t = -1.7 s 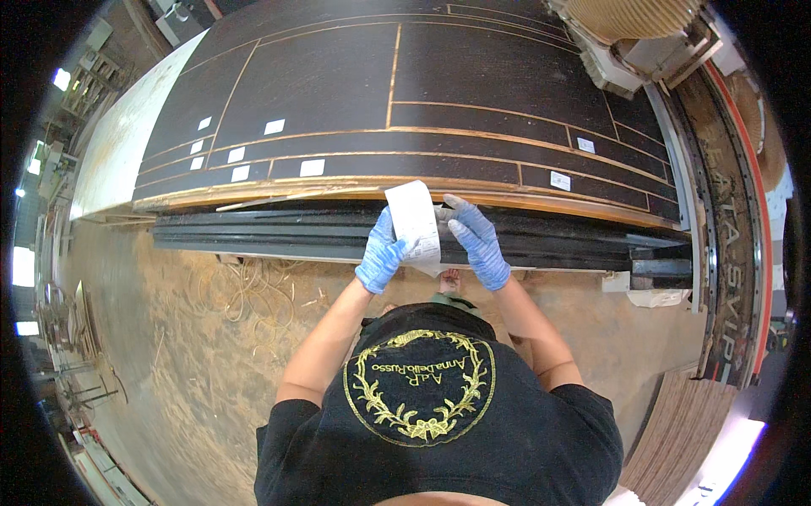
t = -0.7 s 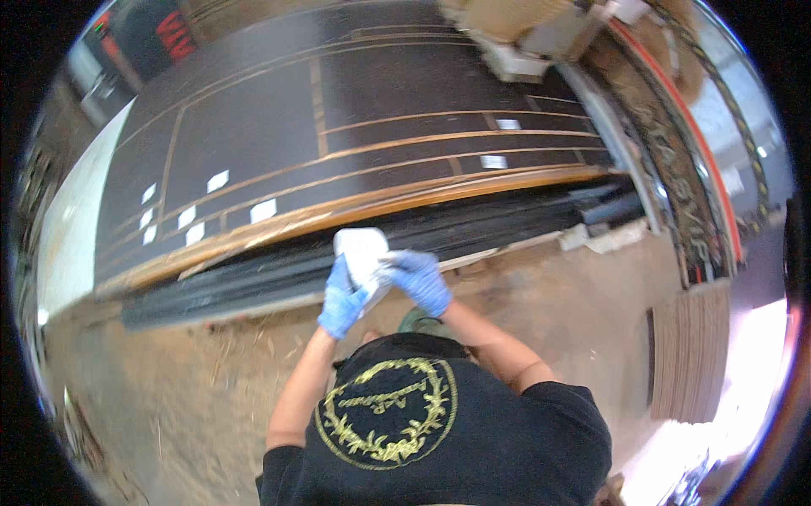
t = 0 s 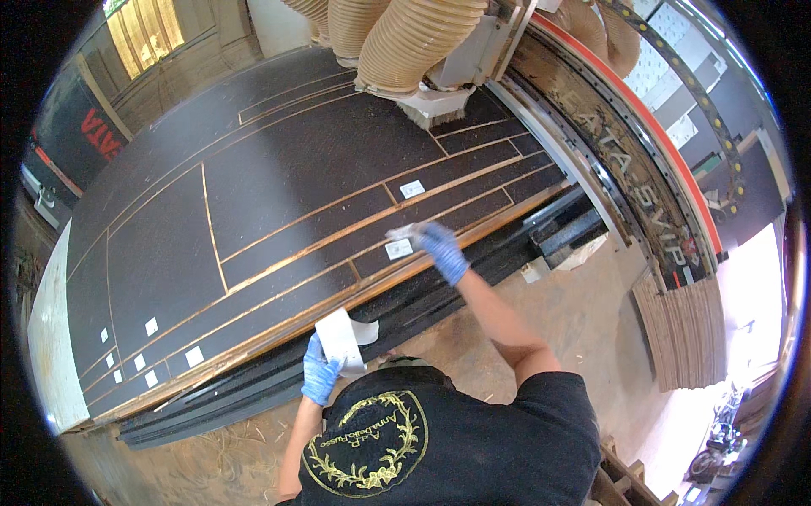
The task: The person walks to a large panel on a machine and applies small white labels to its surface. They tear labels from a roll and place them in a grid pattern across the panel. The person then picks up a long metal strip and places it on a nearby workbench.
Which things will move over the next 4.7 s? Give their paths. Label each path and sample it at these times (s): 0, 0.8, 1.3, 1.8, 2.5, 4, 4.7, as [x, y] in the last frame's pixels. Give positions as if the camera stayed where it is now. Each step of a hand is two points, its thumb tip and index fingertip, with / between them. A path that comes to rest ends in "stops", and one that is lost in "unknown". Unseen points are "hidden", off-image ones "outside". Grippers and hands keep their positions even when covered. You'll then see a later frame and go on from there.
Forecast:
long white label strip: [340, 339] [285, 310] [297, 301] [280, 320] [282, 333] [286, 353] [264, 363]
small white label: [400, 233] [448, 140] [466, 151] stops
left hand: [344, 354]/[328, 329] [297, 320]/[271, 309] [306, 309]/[285, 302] [277, 321]/[261, 310] [288, 337]/[261, 327] [288, 357]/[271, 343] [229, 360]/[235, 343]
right hand: [416, 236]/[414, 231] [454, 139]/[453, 140] [469, 154]/[477, 152] [438, 161]/[443, 155] [297, 332]/[291, 326] [353, 234]/[360, 202] [282, 370]/[269, 343]

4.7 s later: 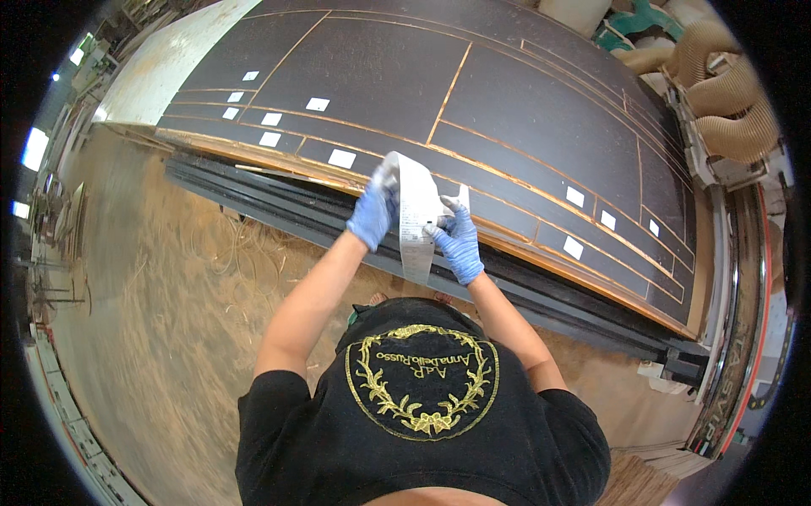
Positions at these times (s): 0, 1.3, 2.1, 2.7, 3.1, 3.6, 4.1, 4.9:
long white label strip: [417, 210] [461, 199] [493, 187] [558, 167] [566, 194] [570, 267] [556, 294] [575, 261]
small white label: hidden [623, 169] [588, 163] stops
small white label: hidden hidden hidden hidden hidden [614, 309] [623, 350] [646, 191]
left hand: [392, 175]/[406, 172] [459, 219]/[455, 203] [499, 178]/[494, 164] [558, 166]/[552, 146] [559, 213]/[557, 193] [558, 289]/[567, 264] [558, 298]/[562, 279] [577, 246]/[578, 239]
right hand: [427, 231]/[440, 201] [621, 174]/[619, 172] [546, 162]/[559, 152] [569, 168]/[566, 158] [587, 200]/[586, 199] [606, 322]/[604, 315] [619, 355]/[622, 351] [648, 192]/[647, 191]

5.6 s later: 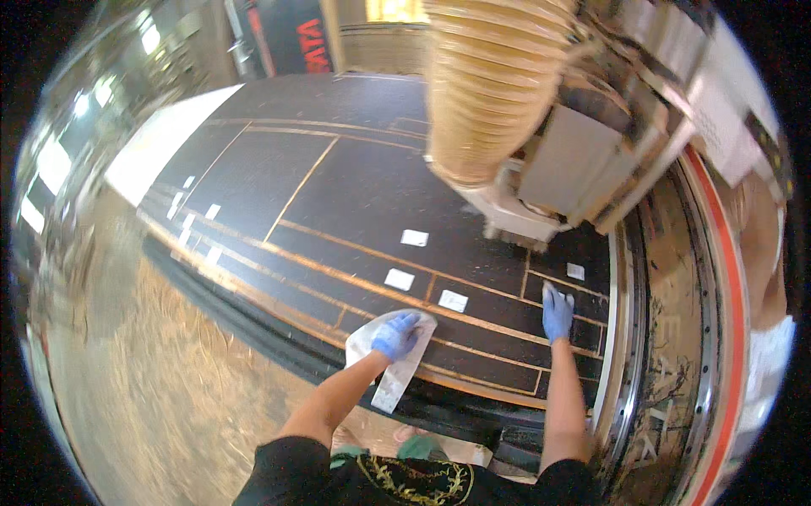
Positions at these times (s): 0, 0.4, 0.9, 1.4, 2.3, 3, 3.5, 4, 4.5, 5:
long white label strip: [400, 348] [318, 372] [213, 406] [196, 379] [258, 484] outside [172, 453] [139, 369] [183, 254] [193, 233]
small white label: hidden hidden hidden hidden hidden hidden hidden hidden [233, 175] [279, 126]
left hand: [414, 332]/[417, 316] [309, 374]/[306, 362] [204, 408]/[200, 384] [199, 396]/[194, 368] [252, 486]/[262, 475] outside [165, 461]/[167, 439] [138, 370]/[141, 353] [181, 239]/[181, 230] [185, 242]/[183, 239]
right hand: [546, 294]/[546, 288] [364, 407]/[367, 392] [223, 419]/[225, 408] [203, 392]/[199, 372] [261, 491]/[271, 485] outside [178, 458]/[176, 449] [134, 353]/[138, 351] [230, 180]/[235, 174] [276, 130]/[282, 127]

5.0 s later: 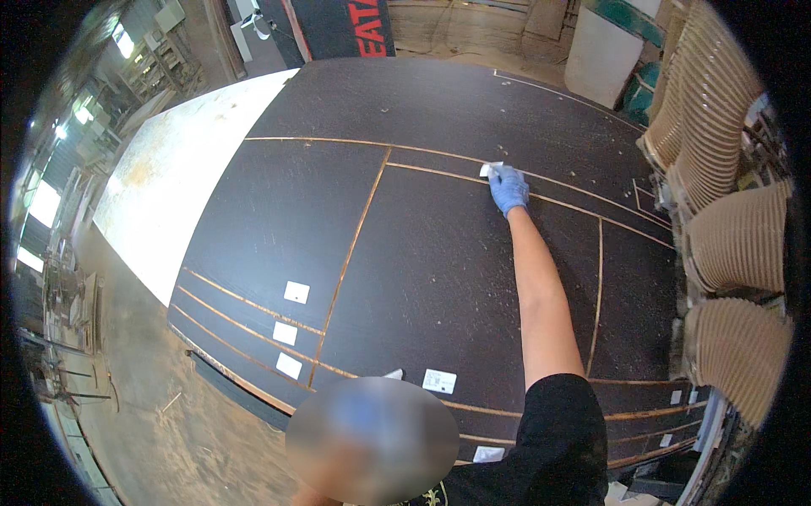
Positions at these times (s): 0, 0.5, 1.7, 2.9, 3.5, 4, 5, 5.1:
long white label strip: [394, 376] hidden [556, 492] [639, 332] [626, 323] [629, 321] [669, 412] [672, 430]
small white label: hidden hidden hidden [661, 300] [659, 222] [660, 216] [674, 229] [674, 229]
left hand: [380, 394]/[377, 391] [376, 391]/[372, 386] [562, 491]/[568, 474] [642, 318]/[640, 301] [625, 310]/[622, 296] [629, 306]/[624, 295] [670, 412]/[674, 395] [675, 432]/[679, 414]
right hand: [496, 178]/[500, 172] [478, 188]/[502, 177] [579, 488]/[584, 476] [653, 311]/[653, 305] [659, 229]/[659, 221] [642, 220]/[644, 213] [667, 435]/[681, 410] [668, 449]/[682, 428]

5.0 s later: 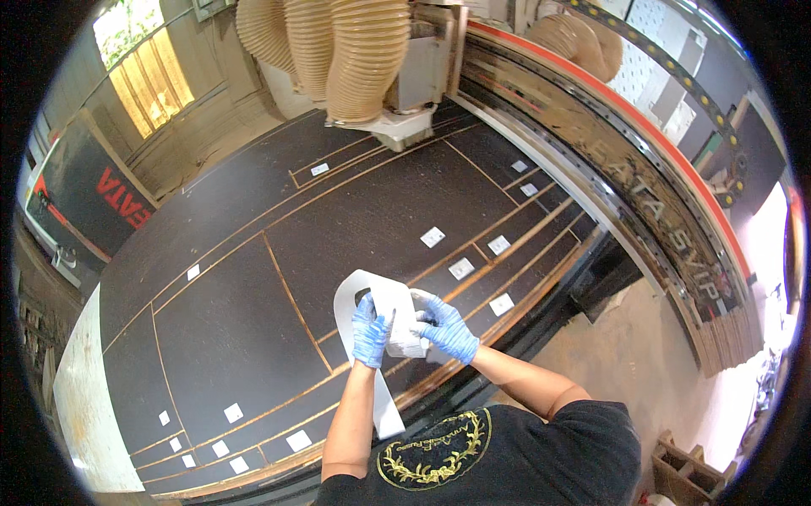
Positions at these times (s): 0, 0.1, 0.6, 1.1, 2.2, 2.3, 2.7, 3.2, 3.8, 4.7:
long white label strip: [390, 310] [414, 320] [543, 374] [669, 423] [702, 406] [707, 399] [708, 358] [694, 282] [686, 249] [681, 248]
left hand: [395, 308]/[386, 292] [419, 319]/[409, 300] [549, 392]/[544, 359] [669, 436]/[673, 418] [704, 407]/[704, 395] [708, 400]/[708, 389] [708, 361]/[708, 349] [700, 288]/[692, 276] [690, 254]/[680, 244] [685, 251]/[677, 245]
right hand: [414, 328]/[415, 294] [434, 337]/[438, 304] [556, 398]/[568, 372] [667, 441]/[679, 425] [706, 406]/[708, 401] [711, 398]/[712, 394] [713, 355]/[713, 350] [696, 283]/[695, 277] [687, 236]/[686, 234] [687, 239]/[687, 223]

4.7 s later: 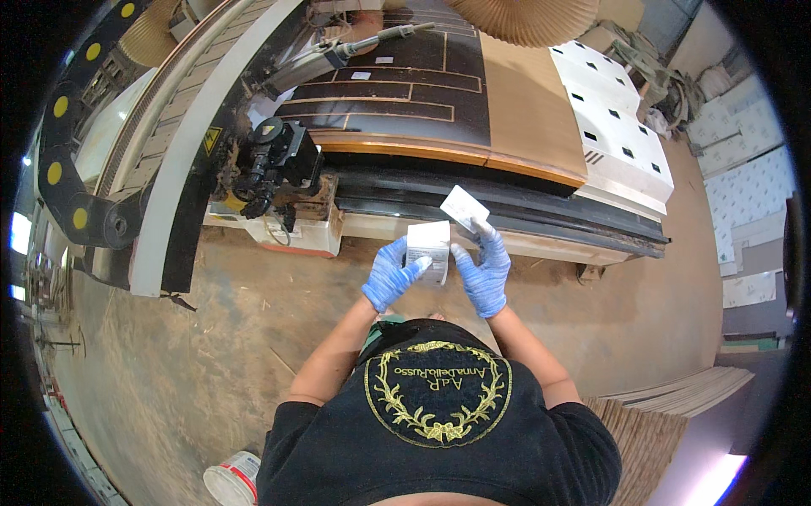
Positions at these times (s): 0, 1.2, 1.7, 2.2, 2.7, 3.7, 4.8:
long white label strip: [428, 250] [357, 241] [391, 231] [412, 212] [368, 145] [409, 91] [407, 88]
small white label: [464, 207] [364, 218] [407, 207] [460, 186] [473, 123] [476, 42] [473, 28]
left hand: [430, 261]/[429, 241] [362, 256]/[364, 240] [391, 242]/[395, 225] [410, 219]/[408, 205] [361, 141]/[360, 136] [409, 81]/[403, 81] [406, 83]/[403, 82]
right hand: [453, 251]/[472, 221] [372, 249]/[367, 234] [409, 248]/[416, 221] [463, 205]/[471, 188] [475, 131]/[478, 125] [485, 46]/[485, 41] [477, 28]/[481, 26]

